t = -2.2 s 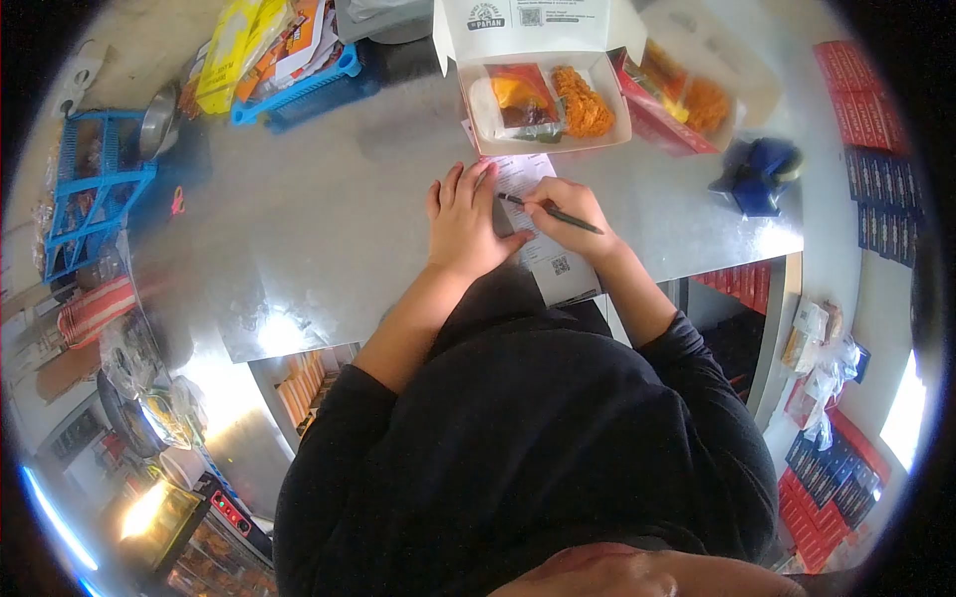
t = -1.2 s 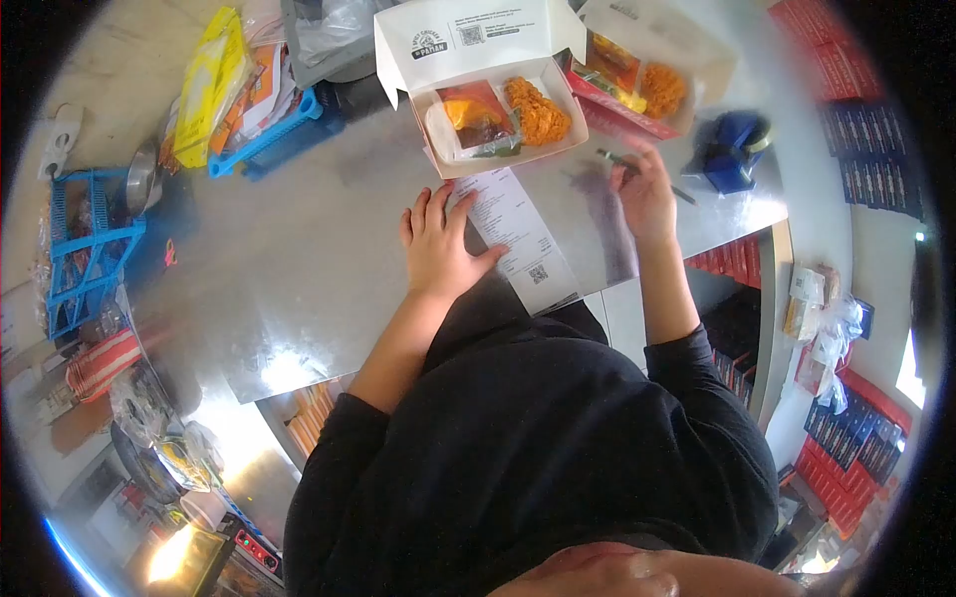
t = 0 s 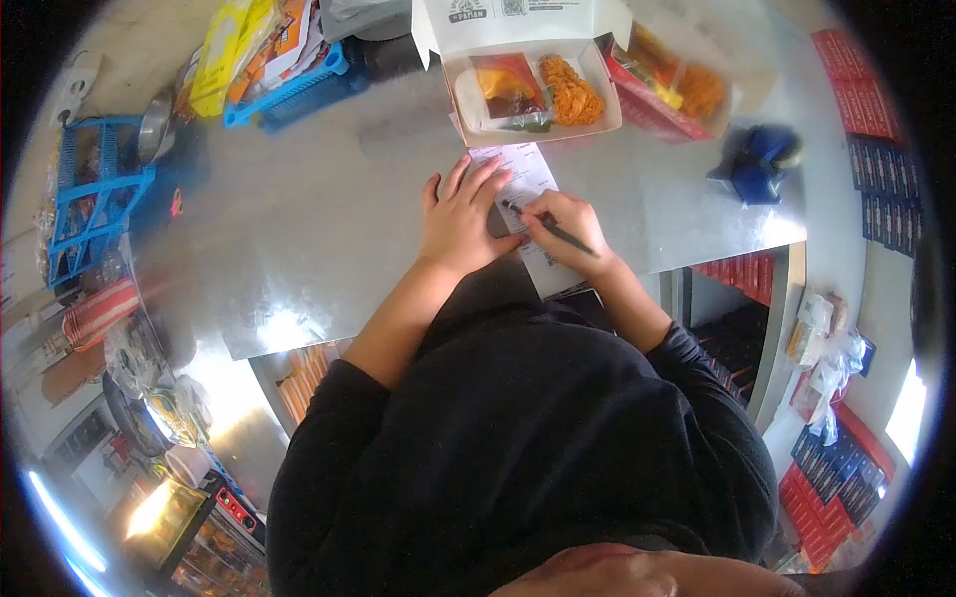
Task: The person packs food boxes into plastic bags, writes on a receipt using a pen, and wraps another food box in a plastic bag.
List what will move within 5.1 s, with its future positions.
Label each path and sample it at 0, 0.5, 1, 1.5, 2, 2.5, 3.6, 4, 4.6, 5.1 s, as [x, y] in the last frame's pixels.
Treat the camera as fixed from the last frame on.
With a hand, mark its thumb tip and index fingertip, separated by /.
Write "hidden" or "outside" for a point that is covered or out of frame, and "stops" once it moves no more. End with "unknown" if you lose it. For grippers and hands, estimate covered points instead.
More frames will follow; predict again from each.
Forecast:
dark green pen: [553, 230] [574, 233] [583, 232] [613, 132] stops
red and white box of fried chicken and rice: [530, 88] [530, 88] [530, 88] [532, 89] [555, 155] [544, 237] [536, 223] [532, 220] [535, 213] [499, 254]
red and white box of fried chicken and egg: [672, 85] [672, 85] [672, 85] [672, 85] [672, 85] [672, 85] [672, 85] [672, 85] [695, 110] [546, 245]
long paper receipt with QR code: [530, 219] [530, 219] [530, 219] [535, 222] [506, 160] [478, 105] stops
left hand: [519, 236]/[506, 174] [520, 245]/[507, 175] [518, 246]/[505, 177] [521, 246]/[505, 176] [476, 160]/[461, 103] [469, 249]/[458, 193] [522, 294]/[543, 253] [524, 303]/[558, 271] [521, 303]/[555, 277] [457, 301]/[402, 207]
right hand: [529, 218]/[536, 213] [534, 216]/[546, 215] [549, 220]/[559, 220] [614, 101]/[608, 108] [662, 201]/[654, 201] [657, 200]/[663, 169] [595, 292]/[572, 254] [730, 150]/[720, 145] [736, 175]/[721, 175] [630, 260]/[630, 253]

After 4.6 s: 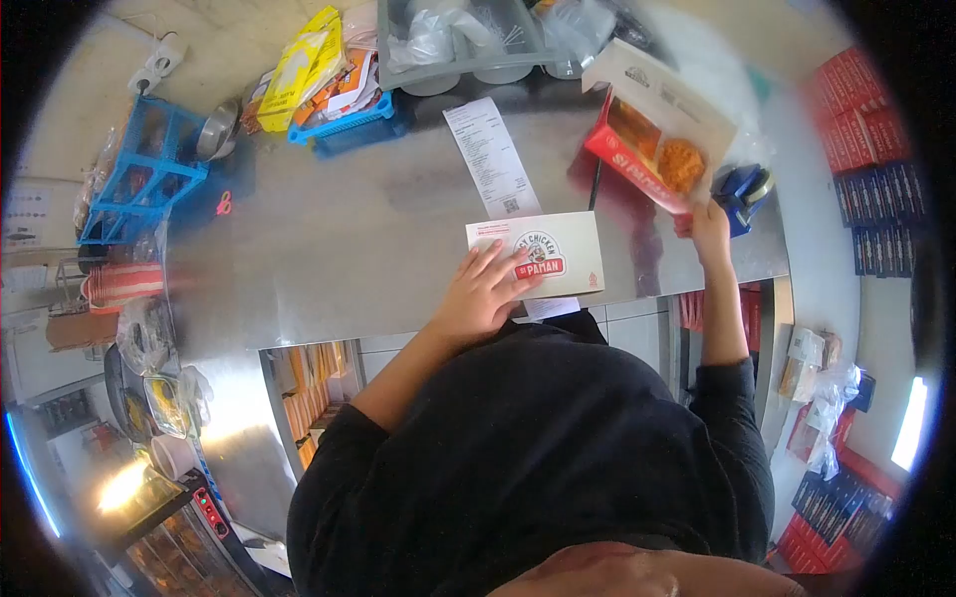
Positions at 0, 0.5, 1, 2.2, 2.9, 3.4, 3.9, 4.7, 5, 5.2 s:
red and white box of fried chicken and rice: [535, 255] [514, 256] stops
red and white box of fried chicken and egg: [657, 151] [527, 255] [534, 254] [539, 254] [546, 242] [530, 251] stops
clear plastic carrier bag: hidden hidden hidden hidden [736, 117] [752, 116] [752, 228] [538, 486] [529, 485] [540, 540]
left hand: [510, 304]/[538, 279] [456, 270]/[424, 207] [437, 261]/[445, 242] [526, 324]/[537, 240] [637, 262]/[630, 210] [769, 240]/[760, 211] [792, 254]/[750, 220] [483, 533]/[493, 528] [455, 509]/[436, 515] [474, 548]/[465, 559]
right hand: [697, 202]/[686, 205] [602, 269]/[604, 269] [625, 254]/[612, 239] [598, 297]/[569, 264] [757, 146]/[751, 142] [758, 120]/[755, 120] [752, 206]/[751, 151] [587, 436]/[591, 434] [633, 438]/[648, 438] [563, 532]/[567, 530]

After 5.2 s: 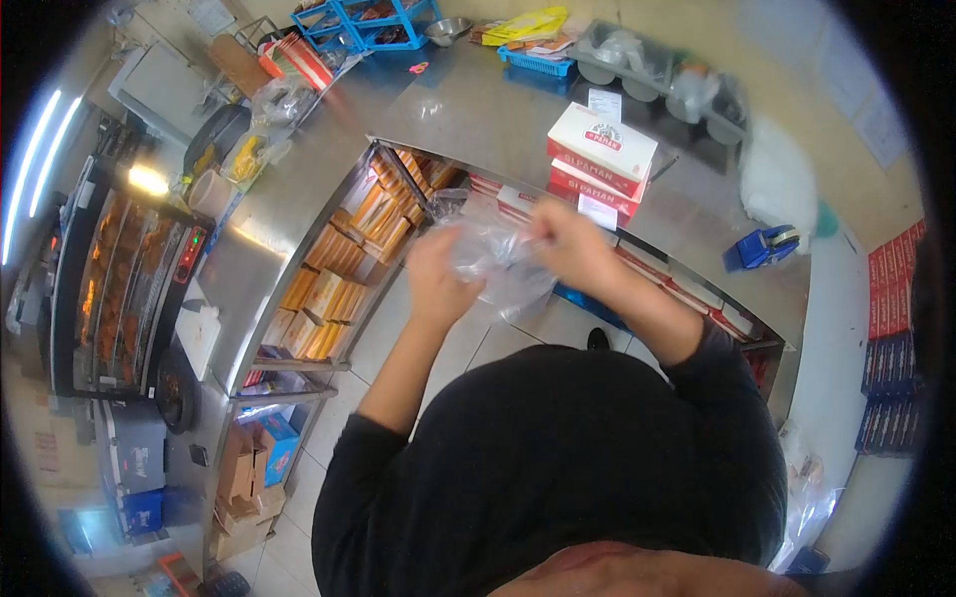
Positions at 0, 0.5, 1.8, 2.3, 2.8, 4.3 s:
red and white box of fried chicken and rice: [590, 193] [590, 193] [590, 193] [590, 193] [590, 193] [573, 140]
red and white box of fried chicken and egg: [602, 145] [602, 145] [602, 145] [602, 145] [602, 145] [569, 66]
clear plastic carrier bag: [500, 261] [463, 327] [447, 88] [444, 108] [459, 108] [463, 65]
left hand: [435, 248]/[426, 235] [398, 386]/[403, 378] [373, 116]/[372, 107] [397, 115]/[398, 115] [441, 124]/[456, 109] [531, 50]/[545, 60]
right hand: [534, 238]/[540, 232] [537, 299]/[524, 285] [518, 71]/[519, 65] [502, 103]/[501, 100] [477, 118]/[476, 105] [610, 66]/[600, 74]

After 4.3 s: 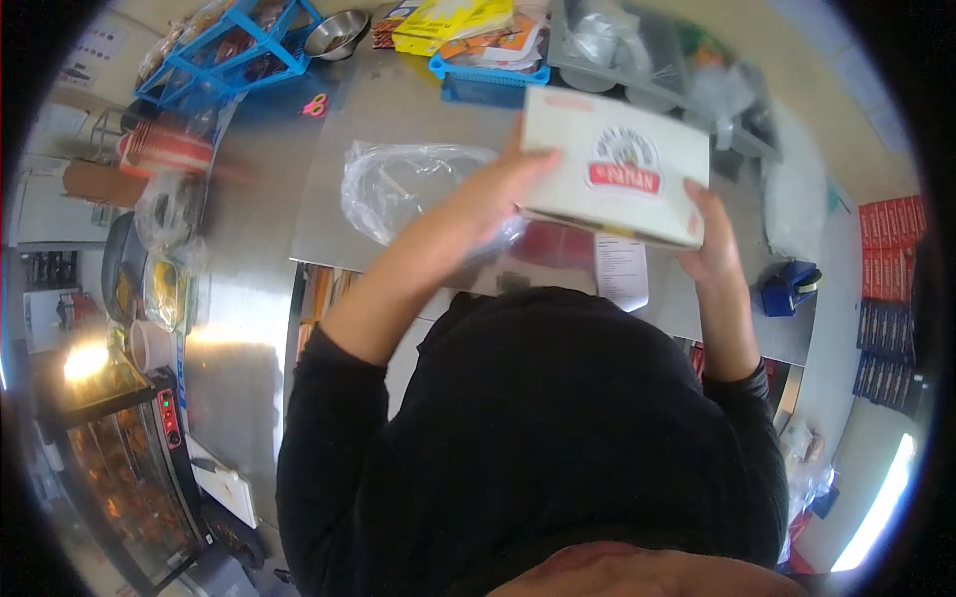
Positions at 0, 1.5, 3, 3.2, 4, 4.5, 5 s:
red and white box of fried chicken and rice: [590, 225] hidden hidden [494, 139] [576, 103] [602, 93] hidden
red and white box of fried chicken and egg: [615, 166] [427, 178] [415, 143] [472, 99] [522, 109] stops
clear plastic carrier bag: [418, 194] [448, 196] [408, 118] [481, 55] [554, 75] [528, 88] [539, 72]
clear disposable plastic glove: hidden hidden hidden hidden [618, 15] [601, 21] outside
left hand: [552, 150]/[564, 146] [359, 158]/[369, 164] [202, 91]/[256, 61] [225, 26]/outside [310, 51]/[328, 34] [337, 72]/[324, 64] [423, 56]/[368, 35]
right hand: [693, 180]/[661, 170] [582, 152]/[588, 133] [607, 64]/[576, 39] outside [633, 3]/[640, 5] outside outside

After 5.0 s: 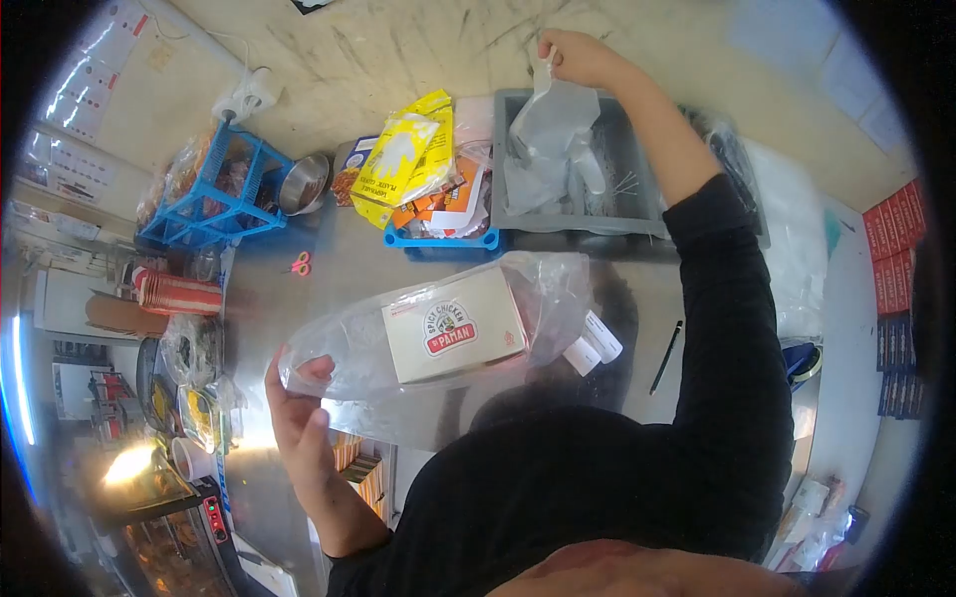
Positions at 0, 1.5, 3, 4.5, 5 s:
red and white box of fried chicken and egg: [454, 325] [359, 470] [403, 431] [455, 461] [408, 349]
clear plastic carrier bag: [445, 328] [324, 508] [433, 459] [459, 478] [420, 363]
clear disposable plastic glove: [554, 116] [383, 538] hidden hidden hidden
left hand: [321, 405]/[284, 347] [245, 485]/[214, 409] [470, 485]/[492, 474] [490, 484]/[462, 478] [412, 335]/[398, 351]
right hand: [555, 65]/[545, 57] [488, 534]/[523, 533] [439, 478]/[422, 456] [420, 381]/[398, 369] [520, 364]/[520, 347]

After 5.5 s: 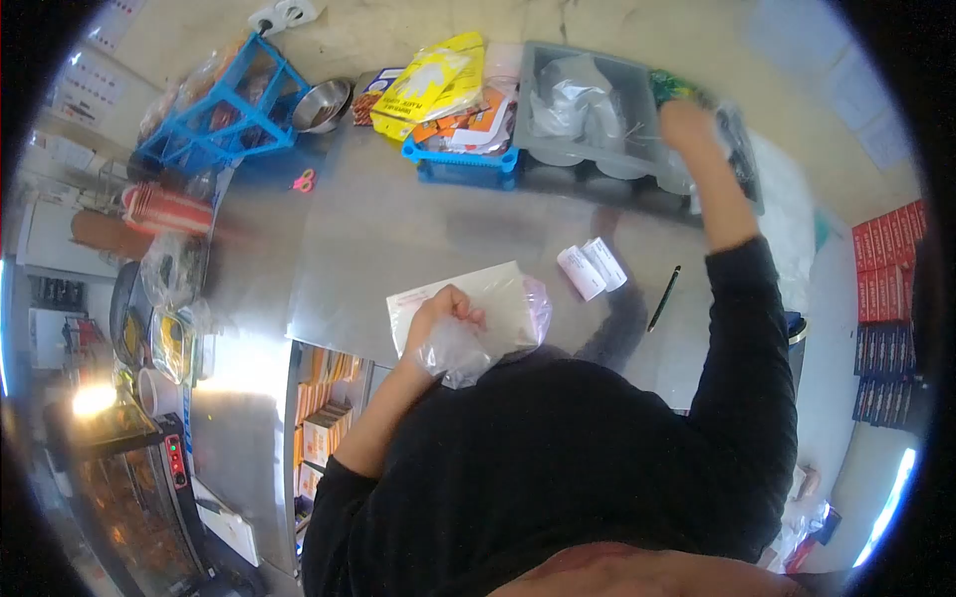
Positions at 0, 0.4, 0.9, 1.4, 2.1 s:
red and white box of fried chicken and egg: [462, 312] [442, 339] stops
clear plastic carrier bag: [466, 325] [468, 346] [466, 367] [471, 352] [468, 348]
left hand: [458, 290]/[453, 306] [483, 332]/[473, 311] [468, 363]/[477, 349] [454, 347]/[458, 329] [454, 352]/[454, 345]
right hand: [673, 123]/[670, 119] [499, 338]/[496, 326] [471, 385]/[467, 382] [475, 348]/[475, 344] [464, 351]/[482, 321]

